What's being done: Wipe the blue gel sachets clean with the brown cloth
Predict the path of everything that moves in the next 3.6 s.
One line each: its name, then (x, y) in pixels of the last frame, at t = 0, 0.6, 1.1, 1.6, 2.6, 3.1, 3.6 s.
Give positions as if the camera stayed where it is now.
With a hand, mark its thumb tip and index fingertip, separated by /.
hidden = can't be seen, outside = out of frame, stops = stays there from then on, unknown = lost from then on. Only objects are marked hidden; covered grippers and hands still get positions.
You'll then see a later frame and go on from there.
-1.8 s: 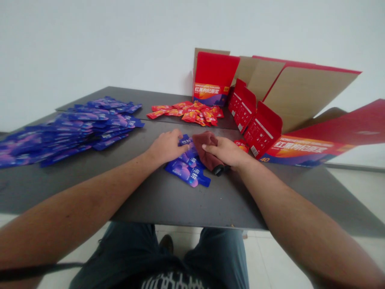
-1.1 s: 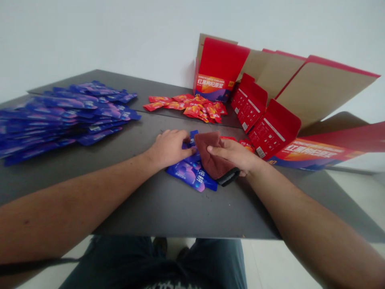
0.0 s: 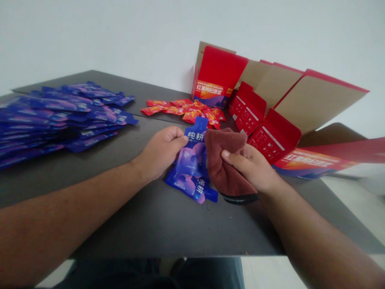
brown cloth: (227, 164) (217, 150) (197, 175) (219, 149) (222, 148) (202, 167) (208, 162)
blue gel sachet: (192, 149) (196, 162) (200, 155) (199, 159) (197, 166) (198, 152) (197, 149)
left hand: (189, 138)/(183, 144) (195, 149)/(188, 156) (197, 150)/(191, 155) unknown
right hand: (218, 152)/(214, 151) (224, 154)/(223, 148) (210, 171)/(203, 165) (223, 156)/(226, 156) (221, 150)/(226, 147) (215, 170)/(215, 170) (219, 166)/(220, 167)

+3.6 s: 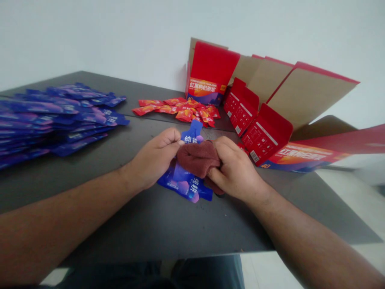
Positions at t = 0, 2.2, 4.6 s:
brown cloth: (199, 160) (190, 174) (191, 172)
right hand: (210, 164)/(211, 164) (203, 175)/(201, 174) (203, 173)/(206, 173)

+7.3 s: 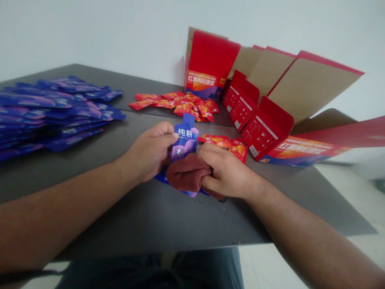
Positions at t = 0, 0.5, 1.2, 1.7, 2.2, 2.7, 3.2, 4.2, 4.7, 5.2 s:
brown cloth: (189, 173) (191, 164) (189, 172) (198, 154) (198, 155) (207, 146) (211, 142) (192, 169) (195, 160) (209, 145)
blue gel sachet: (183, 144) (186, 143) (187, 145) (186, 160) (184, 162) (188, 163) (189, 163) (188, 147) (185, 151) (187, 164)
left hand: (183, 139)/(173, 139) (186, 143)/(177, 143) (186, 141)/(175, 143) (188, 144)/(179, 145) (187, 142)/(177, 145) (191, 148)/(185, 149) (191, 149)/(183, 150) (187, 142)/(177, 147) (188, 144)/(178, 148) (189, 148)/(182, 152)
right hand: (202, 172)/(204, 172) (202, 167)/(202, 165) (201, 172)/(203, 172) (204, 160)/(206, 157) (205, 161)/(207, 158) (208, 152)/(212, 148) (210, 147)/(212, 142) (202, 171)/(202, 168) (202, 166)/(201, 161) (207, 149)/(209, 142)

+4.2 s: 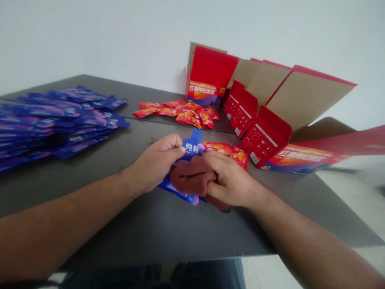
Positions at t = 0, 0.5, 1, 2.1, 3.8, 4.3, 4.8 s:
brown cloth: (194, 177) (197, 168) (210, 153) (204, 161) (196, 172) (191, 182) (232, 144)
blue gel sachet: (190, 155) (187, 159) (189, 171) (188, 173) (190, 154) (188, 156) (194, 168)
right hand: (203, 179)/(204, 176) (203, 174)/(202, 169) (209, 157)/(210, 150) (205, 164)/(202, 155) (202, 177)/(199, 172) (200, 184)/(199, 182) (227, 134)/(225, 129)

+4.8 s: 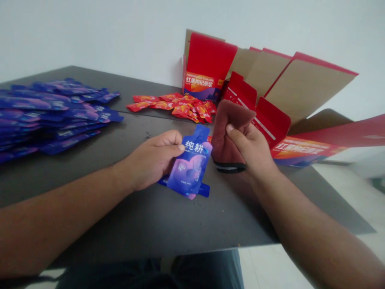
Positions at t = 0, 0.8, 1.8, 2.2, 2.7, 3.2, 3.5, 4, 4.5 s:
brown cloth: (230, 136) (216, 161) (214, 144) (211, 146) (210, 147) (203, 155) (205, 151) (208, 149) (204, 152)
blue gel sachet: (191, 162) (180, 161) (190, 160) (189, 163) (188, 165) (187, 164) stops
left hand: (188, 148)/(179, 150) (196, 152)/(194, 162) (186, 149)/(179, 156) (186, 152)/(179, 157) (186, 153)/(179, 158) (185, 152)/(177, 157) stops
right hand: (224, 125)/(222, 122) (210, 159)/(204, 155) (211, 147)/(215, 143) (210, 151)/(209, 143) (208, 151)/(206, 141) (206, 161)/(199, 151) (208, 157)/(203, 148) (208, 153)/(203, 140) (207, 158)/(202, 149)

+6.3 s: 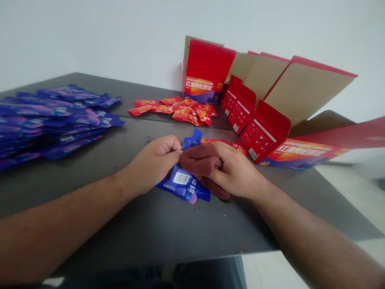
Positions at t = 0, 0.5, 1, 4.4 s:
brown cloth: (202, 164) (203, 159) (205, 157) (197, 176)
blue gel sachet: (185, 165) (185, 165) (186, 165) (188, 156)
right hand: (206, 169)/(199, 160) (207, 164)/(200, 154) (209, 162)/(200, 150) (208, 179)/(201, 175)

